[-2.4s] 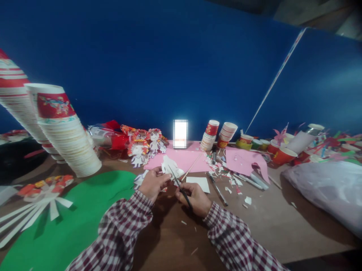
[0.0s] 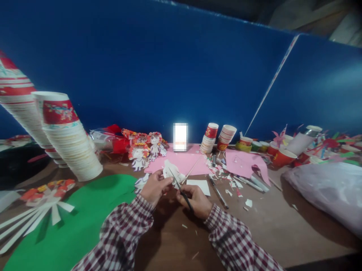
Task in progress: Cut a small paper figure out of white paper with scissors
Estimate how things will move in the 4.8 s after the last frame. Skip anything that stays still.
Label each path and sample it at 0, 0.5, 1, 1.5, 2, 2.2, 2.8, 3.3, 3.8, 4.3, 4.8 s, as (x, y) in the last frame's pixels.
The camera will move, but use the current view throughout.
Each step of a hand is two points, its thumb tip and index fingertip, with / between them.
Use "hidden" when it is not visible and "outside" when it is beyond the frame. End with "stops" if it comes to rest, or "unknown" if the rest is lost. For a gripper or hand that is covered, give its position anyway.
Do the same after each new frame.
left hand: (176, 177)/(172, 173) (172, 176)/(169, 169) (173, 176)/(167, 167) (174, 176)/(167, 167) (173, 176)/(165, 166) (173, 175)/(165, 167) (173, 175)/(169, 169) (174, 175)/(166, 168) stops

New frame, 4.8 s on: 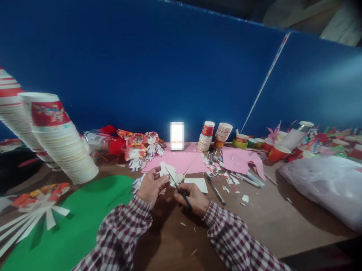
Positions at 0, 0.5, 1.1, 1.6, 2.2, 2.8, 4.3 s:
right hand: (171, 198)/(175, 199) (169, 198)/(172, 196) (171, 196)/(173, 196) (171, 195)/(174, 196) (172, 193)/(175, 194) (173, 192)/(174, 194) (174, 192)/(172, 193)

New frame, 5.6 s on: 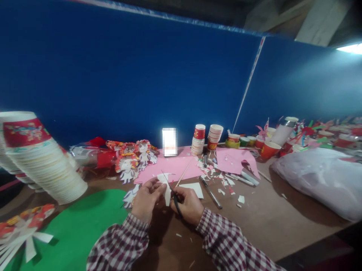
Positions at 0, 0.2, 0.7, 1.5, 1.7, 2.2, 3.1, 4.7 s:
left hand: (168, 184)/(160, 179) (169, 186)/(164, 182) (170, 186)/(165, 184) (171, 188)/(165, 186) (170, 187)/(165, 184) (167, 184)/(163, 176) (169, 189)/(164, 176) (168, 184)/(167, 177)

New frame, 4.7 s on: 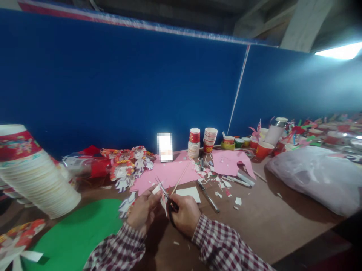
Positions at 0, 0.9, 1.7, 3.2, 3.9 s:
black-handled scissors: (167, 199) (178, 191) (179, 191) (166, 203) (167, 203)
white paper figure cutout: (162, 196) (162, 200) (165, 208) (156, 202) (157, 202)
left hand: (164, 191)/(163, 183) (161, 190)/(156, 185) (167, 196)/(163, 188) (157, 188)/(151, 186) (159, 189)/(155, 187)
right hand: (168, 207)/(166, 209) (172, 196)/(171, 192) (171, 197)/(172, 190) (158, 216)/(164, 215) (159, 215)/(164, 215)

